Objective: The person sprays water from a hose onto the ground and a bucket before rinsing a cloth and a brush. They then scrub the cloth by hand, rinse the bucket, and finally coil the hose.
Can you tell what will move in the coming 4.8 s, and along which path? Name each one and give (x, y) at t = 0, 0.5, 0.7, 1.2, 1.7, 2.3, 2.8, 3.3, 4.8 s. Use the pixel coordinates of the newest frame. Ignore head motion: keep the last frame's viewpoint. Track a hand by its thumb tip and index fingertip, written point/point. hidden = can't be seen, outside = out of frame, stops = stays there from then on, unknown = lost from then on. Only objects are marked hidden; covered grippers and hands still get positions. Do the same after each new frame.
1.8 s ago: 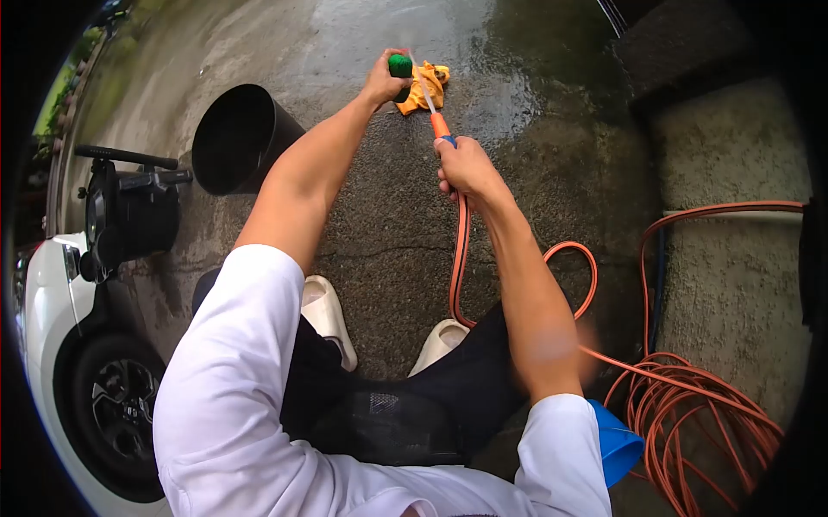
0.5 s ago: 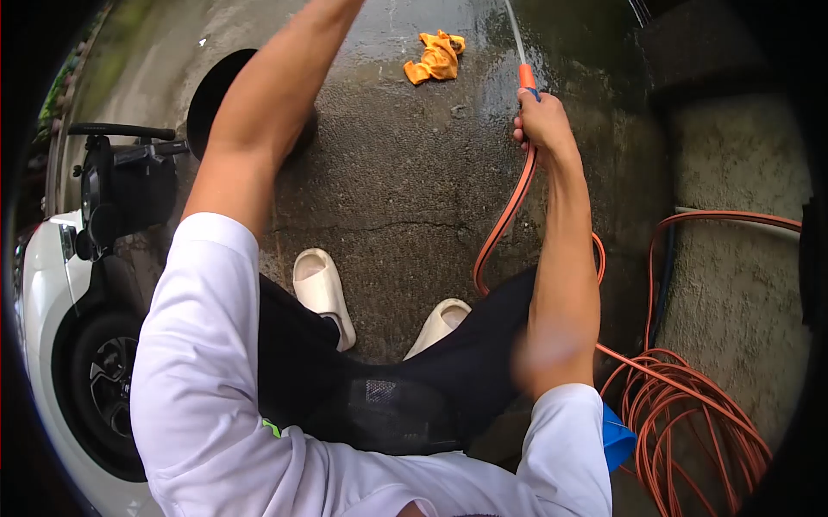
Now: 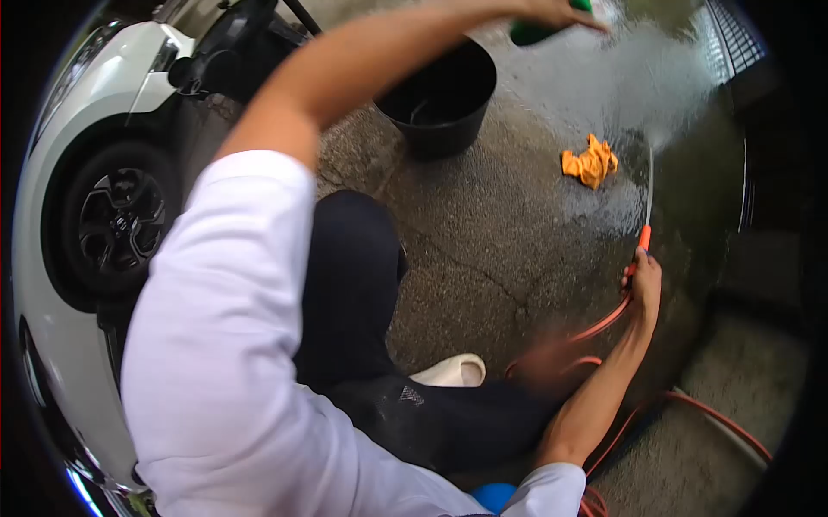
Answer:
green scrub brush: (541, 26) (304, 139) (287, 147) (277, 156) stops
black bucket: (437, 97) (437, 97) (437, 97) (441, 81) (627, 135) (650, 143) (669, 132) (694, 156) (414, 78)
orange hose with spray nozzle: (643, 242) (647, 238) (645, 238) (636, 222) (643, 199) (684, 232) (673, 232) (691, 295) (644, 271)
left hand: (598, 29)/(575, 10) (280, 114)/(279, 123) (279, 131)/(269, 137) (411, 114)/(423, 89) (585, 133)/(580, 129) (626, 148)/(637, 143) (672, 102)/(659, 86) (678, 96)/(689, 103) (412, 73)/(407, 56)
right hand: (640, 242)/(634, 256) (644, 241)/(637, 255) (641, 242)/(635, 257) (630, 228)/(626, 244) (636, 208)/(636, 210) (671, 230)/(671, 234) (664, 239)/(667, 245) (685, 292)/(677, 303) (645, 275)/(639, 285)

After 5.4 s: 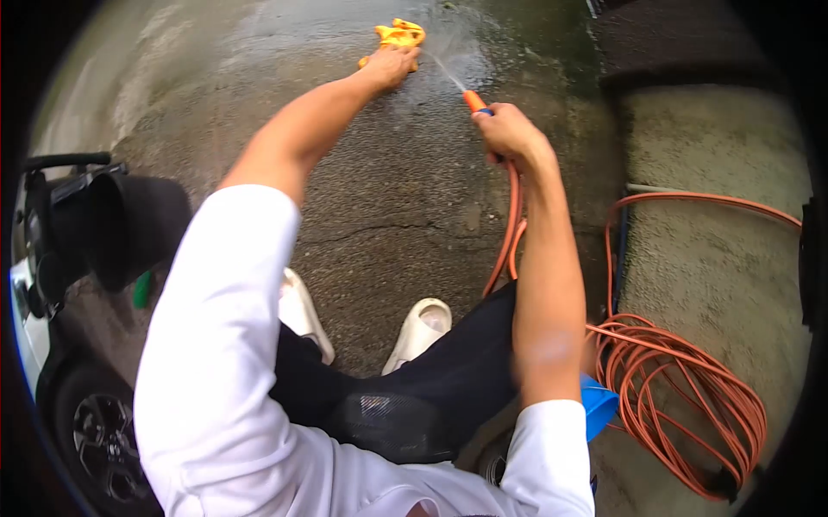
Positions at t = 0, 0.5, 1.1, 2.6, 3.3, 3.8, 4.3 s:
orange cloth: (399, 37) (427, 38) (466, 41) (428, 60) (425, 57) (429, 56) (432, 59)
orange hose with spray nozzle: (476, 105) (485, 102) (496, 98) (479, 108) (444, 113) (456, 109) (465, 107)

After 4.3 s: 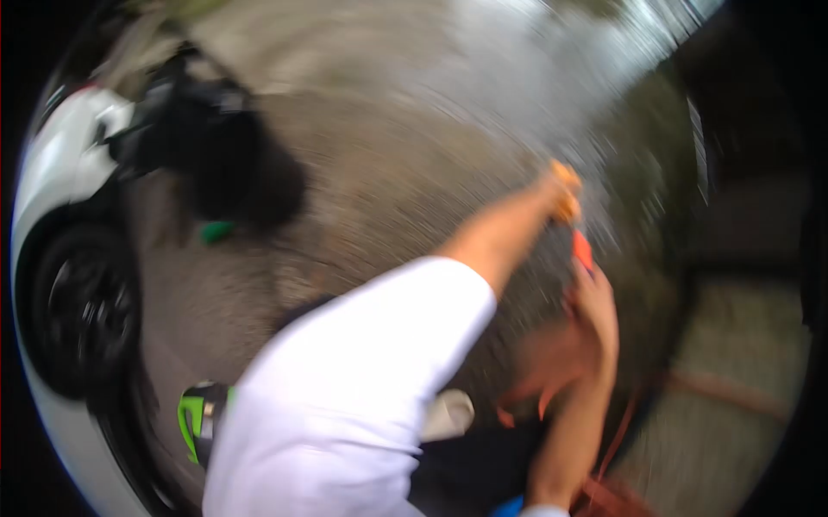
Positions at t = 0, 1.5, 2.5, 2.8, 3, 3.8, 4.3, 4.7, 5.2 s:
orange cloth: (565, 191) (562, 172) (576, 187) (577, 189) (569, 183) (572, 180) (574, 191) (583, 182) (574, 161)
orange hose with spray nozzle: (583, 253) (586, 252) (586, 242) (588, 241) (587, 241) (592, 238) (592, 238) (612, 240) (608, 233)
left hand: (576, 178)/(575, 177) (574, 165)/(569, 163) (583, 164)/(587, 172) (585, 170)/(590, 172) (576, 163)/(575, 167) (585, 161)/(581, 161) (586, 162)/(587, 173) (602, 167)/(599, 167) (605, 137)/(607, 138)
right hand: (578, 257)/(571, 267) (581, 260)/(577, 269) (582, 252)/(577, 261) (583, 251)/(578, 259) (581, 250)/(577, 260) (586, 247)/(581, 256) (584, 246)/(579, 255) (605, 249)/(599, 254) (602, 239)/(597, 247)

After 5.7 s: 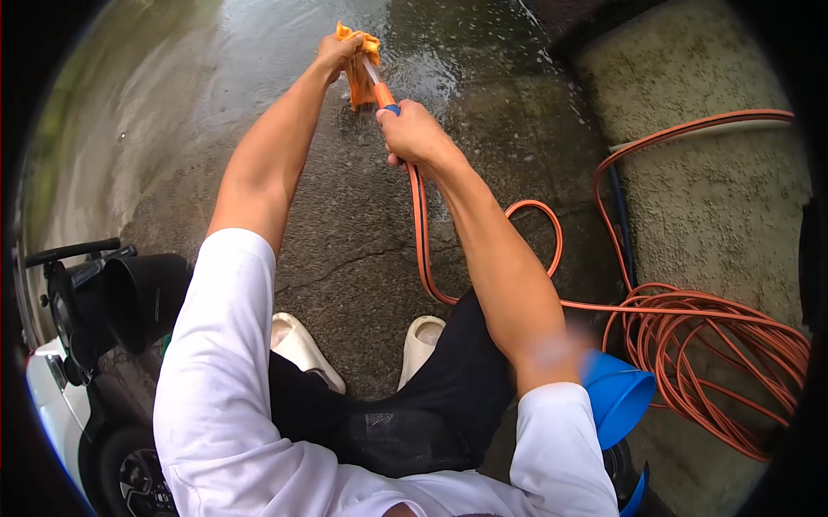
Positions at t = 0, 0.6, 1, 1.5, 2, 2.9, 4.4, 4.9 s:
orange cloth: (360, 65) (360, 71) (358, 69) (365, 59) (348, 23) (351, 32) (467, 51) (402, 114)
orange hose with spray nozzle: (386, 100) (388, 119) (376, 117) (389, 107) (393, 87) (432, 61) (455, 63) (447, 86)
left hand: (361, 30)/(360, 39) (397, 94)/(395, 107) (346, 77)/(334, 82) (356, 22)/(357, 20) outside outside (444, 22)/(462, 45) (466, 43)/(447, 67)
right hand: (381, 109)/(388, 127) (382, 129)/(381, 138) (372, 133)/(379, 149) (381, 127)/(398, 131) (385, 103)/(399, 105) (414, 77)/(428, 91) (473, 56)/(454, 64) (462, 65)/(442, 86)

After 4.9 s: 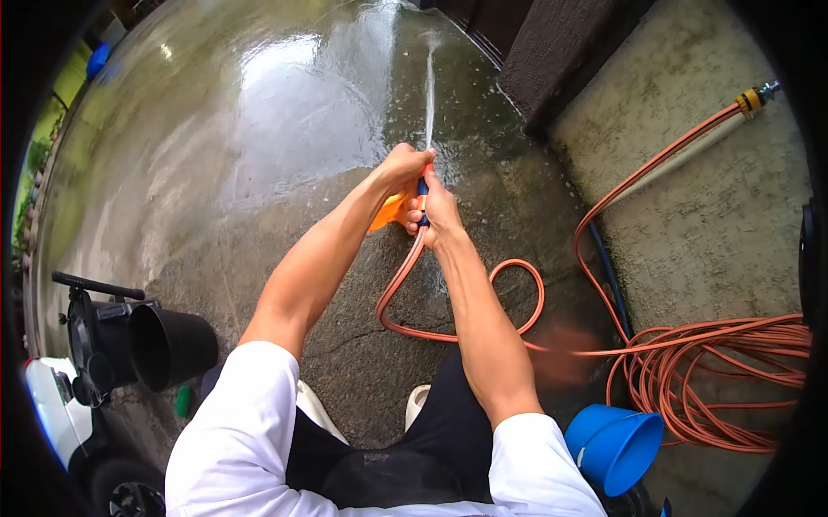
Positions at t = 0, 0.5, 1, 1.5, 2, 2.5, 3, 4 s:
orange cloth: (391, 211) (418, 180) (434, 160) (388, 213) (435, 165) (395, 229) (443, 175) (349, 166)
orange hose with spray nozzle: (424, 185) (436, 165) (420, 172) (418, 187) (418, 180) (418, 200) (435, 187) (386, 177)
left hand: (438, 145)/(424, 167) (445, 138)/(434, 163) (425, 137)/(428, 154) (443, 155)/(422, 175) (426, 134)/(422, 151) (438, 172)/(424, 185) (439, 137)/(435, 163) (355, 115)/(354, 105)
right hand: (433, 167)/(419, 186) (447, 159)/(429, 174) (432, 162)/(417, 177) (433, 169)/(413, 191) (426, 164)/(412, 185) (415, 187)/(409, 220) (438, 171)/(426, 188) (374, 155)/(353, 161)

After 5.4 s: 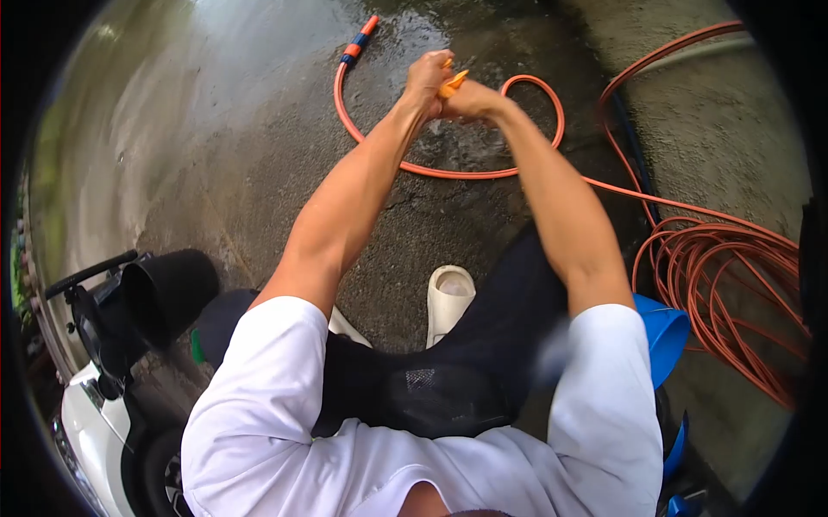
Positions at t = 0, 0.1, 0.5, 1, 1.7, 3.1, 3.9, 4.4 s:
orange cloth: (452, 83) (456, 77) hidden hidden (219, 118) hidden hidden hidden
orange hose with spray nozzle: (360, 41) (360, 41) (360, 41) (360, 41) (354, 40) hidden hidden (791, 345)
left hand: (441, 48)/(444, 58) (450, 45)/(453, 48) (430, 86)/(449, 68) (379, 102)/(372, 102) (235, 132)/(231, 135) unknown
right hand: (435, 112)/(436, 103) (436, 92)/(435, 90) (419, 111)/(437, 108) (398, 90)/(403, 91) (352, 141)/(377, 118) unknown

